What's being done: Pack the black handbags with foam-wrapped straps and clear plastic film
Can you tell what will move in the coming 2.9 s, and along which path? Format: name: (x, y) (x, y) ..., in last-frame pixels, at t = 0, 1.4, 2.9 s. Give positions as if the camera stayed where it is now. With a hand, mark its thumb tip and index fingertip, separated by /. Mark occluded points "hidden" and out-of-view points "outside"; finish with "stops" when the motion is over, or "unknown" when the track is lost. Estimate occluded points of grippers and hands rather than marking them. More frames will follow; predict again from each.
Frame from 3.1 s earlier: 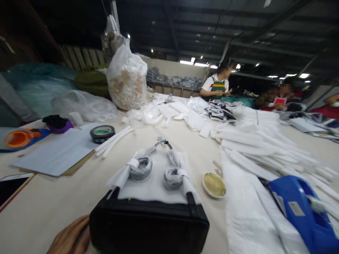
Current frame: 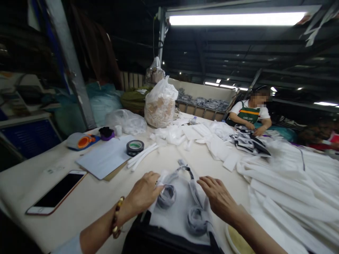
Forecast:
right hand: (212, 192)/(196, 183) (158, 175)/(163, 178) (204, 215)/(203, 213)

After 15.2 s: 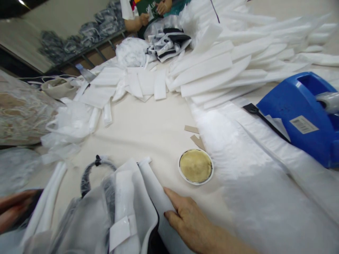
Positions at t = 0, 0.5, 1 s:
black handbag with foam-wrapped straps: (106, 227) (113, 209) (114, 218)

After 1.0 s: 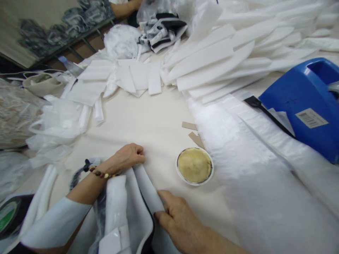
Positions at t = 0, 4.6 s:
black handbag with foam-wrapped straps: (109, 224) outside
white foam sheet: (154, 206) outside
left hand: (144, 158)/(141, 161) outside

